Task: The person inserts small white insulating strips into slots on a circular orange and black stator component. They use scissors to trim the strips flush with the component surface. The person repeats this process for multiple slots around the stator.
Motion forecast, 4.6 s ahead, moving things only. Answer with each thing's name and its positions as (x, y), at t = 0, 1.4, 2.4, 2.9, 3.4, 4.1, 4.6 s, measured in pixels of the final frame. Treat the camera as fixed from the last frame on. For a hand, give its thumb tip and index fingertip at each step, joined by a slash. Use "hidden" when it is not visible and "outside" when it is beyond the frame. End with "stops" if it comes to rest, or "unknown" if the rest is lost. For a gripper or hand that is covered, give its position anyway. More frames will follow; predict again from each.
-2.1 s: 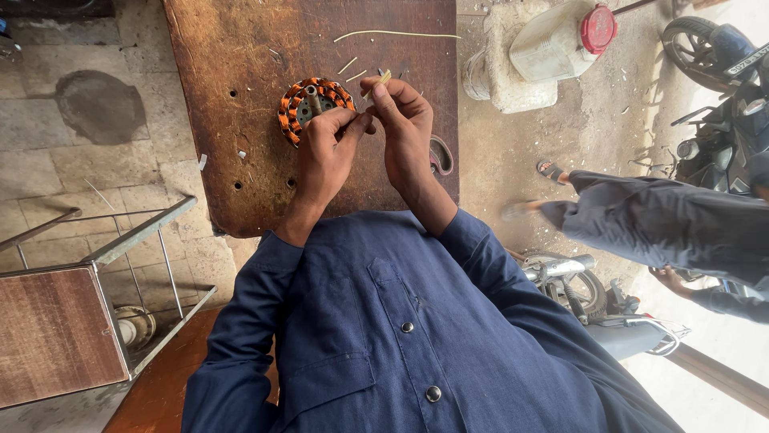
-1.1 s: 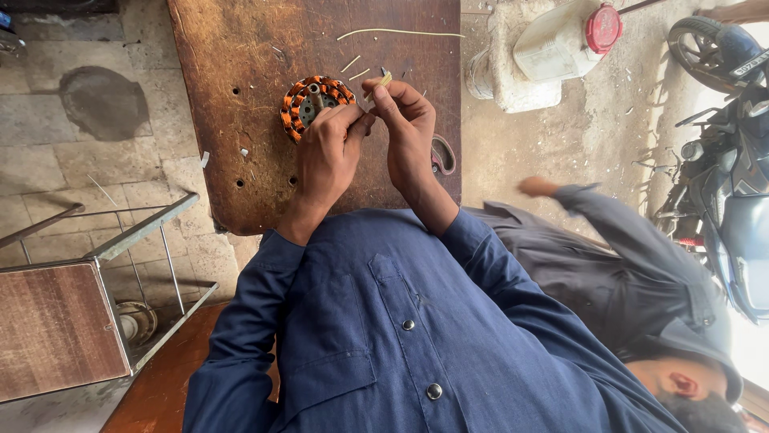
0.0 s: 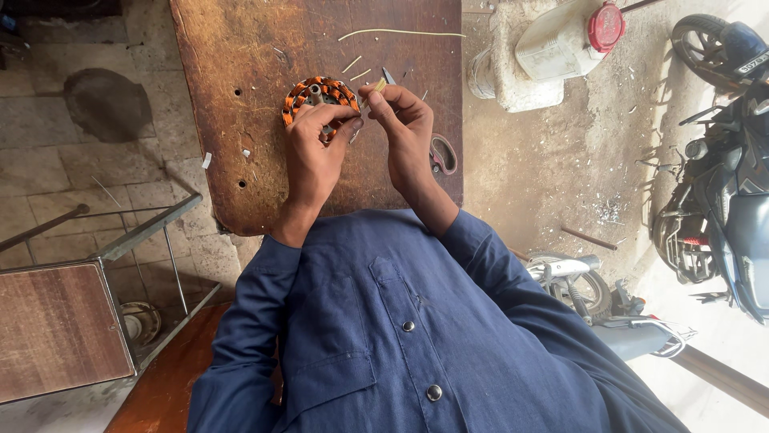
bunch of short pale yellow insulating sleeves: (379, 87) (388, 90) (392, 81) (388, 109) (380, 133) stops
left hand: (360, 121)/(355, 113) (377, 116)/(372, 105) (369, 109)/(364, 101) (360, 93)/(356, 87) (269, 113)/(270, 101) (342, 138)/(333, 129) (340, 132)/(338, 132)
right hand: (373, 99)/(367, 97) (382, 105)/(375, 100) (387, 90)/(379, 88) (386, 117)/(386, 114) (383, 141)/(389, 138) (383, 144)/(391, 142) (392, 136)/(394, 134)

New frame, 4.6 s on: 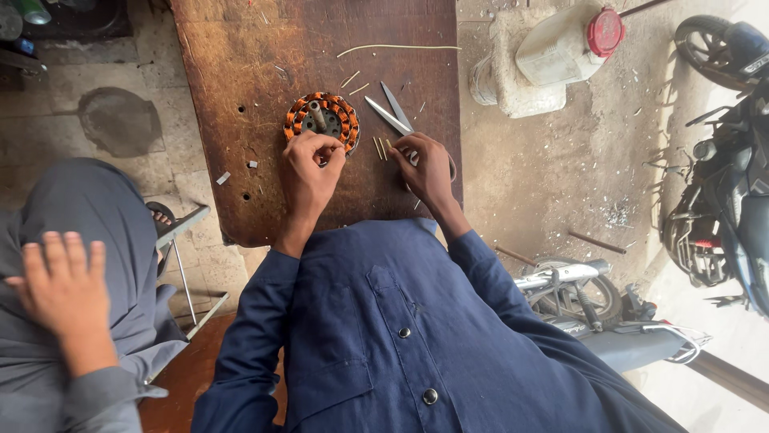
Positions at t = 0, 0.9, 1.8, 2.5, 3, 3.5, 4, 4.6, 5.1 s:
left hand: (340, 148)/(339, 147) (337, 130)/(337, 127) (338, 124)/(338, 123) (351, 151)/(338, 141) (333, 123)/(328, 122) (339, 139)/(333, 138) (350, 144)/(342, 139) stops
right hand: (391, 150)/(394, 147) (393, 154)/(390, 139) (395, 151)/(392, 143) (412, 145)/(419, 114) (394, 143)/(393, 135) (376, 122)/(379, 114) (355, 108)/(359, 100) stops

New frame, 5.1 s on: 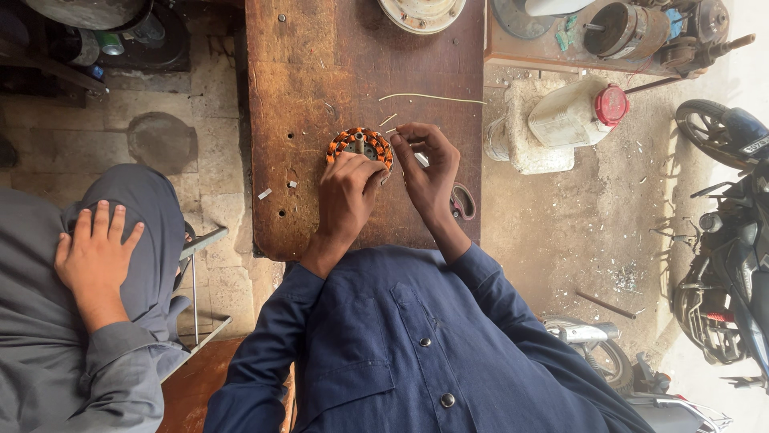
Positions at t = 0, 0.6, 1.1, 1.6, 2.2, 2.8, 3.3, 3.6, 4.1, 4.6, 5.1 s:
left hand: (389, 171)/(383, 165) (389, 172)/(383, 167) (388, 172)/(383, 167) (390, 173)/(383, 167) (390, 173)/(383, 167) (390, 173)/(384, 167) (390, 171)/(384, 166) (390, 172)/(384, 165) (387, 174)/(384, 167) (393, 151)/(389, 149) (385, 154)/(381, 146)

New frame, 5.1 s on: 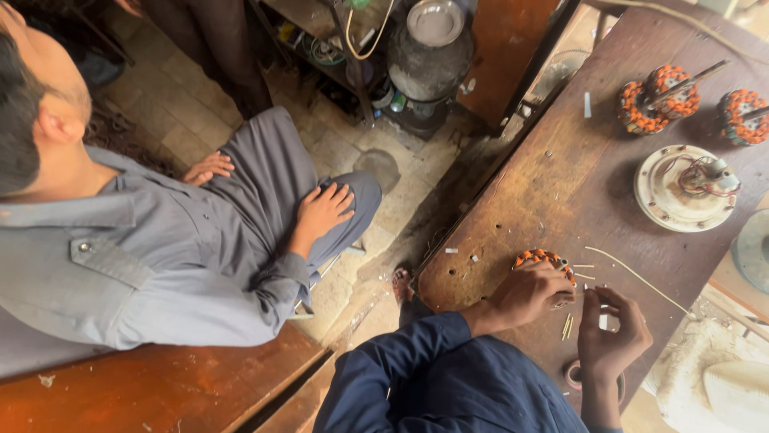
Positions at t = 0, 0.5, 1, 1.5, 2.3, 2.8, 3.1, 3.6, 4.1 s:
left hand: (570, 302)/(570, 293) (567, 307)/(567, 295) (565, 304)/(566, 296) (565, 309)/(559, 301) (564, 316)/(567, 306) (545, 324)/(542, 316) (542, 323)/(540, 314) (559, 302)/(557, 299) (562, 312)/(555, 304)
right hand: (592, 290)/(600, 292) (588, 291)/(596, 293) (584, 294)/(592, 293) (584, 297)/(593, 293) (574, 314)/(581, 313) (591, 321)/(600, 323) (598, 331)/(606, 329) (565, 345)/(572, 342) (562, 355)/(569, 352)

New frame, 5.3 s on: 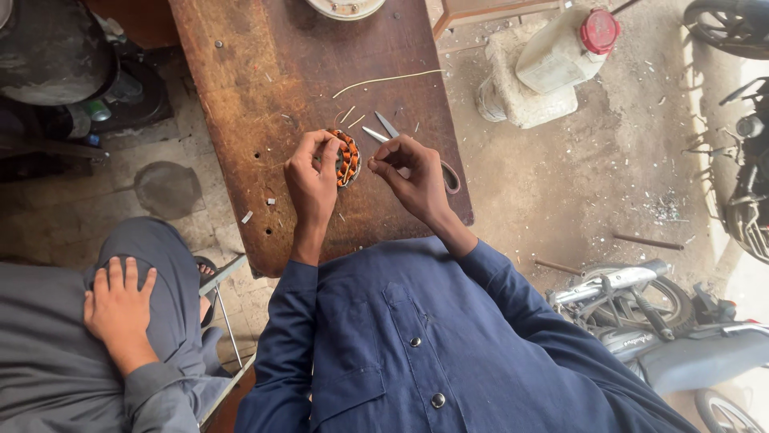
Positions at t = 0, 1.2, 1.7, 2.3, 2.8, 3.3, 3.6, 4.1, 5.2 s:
left hand: (333, 138)/(335, 140) (333, 139)/(330, 129) (340, 137)/(317, 115) (351, 137)/(322, 114) stops
right hand: (372, 164)/(380, 159) (380, 133)/(390, 128) (360, 116)/(367, 110) (353, 122)/(360, 115) (356, 121)/(365, 113) (355, 124)/(362, 116) (355, 126)/(361, 118) (357, 122)/(364, 114) (351, 126)/(359, 118)

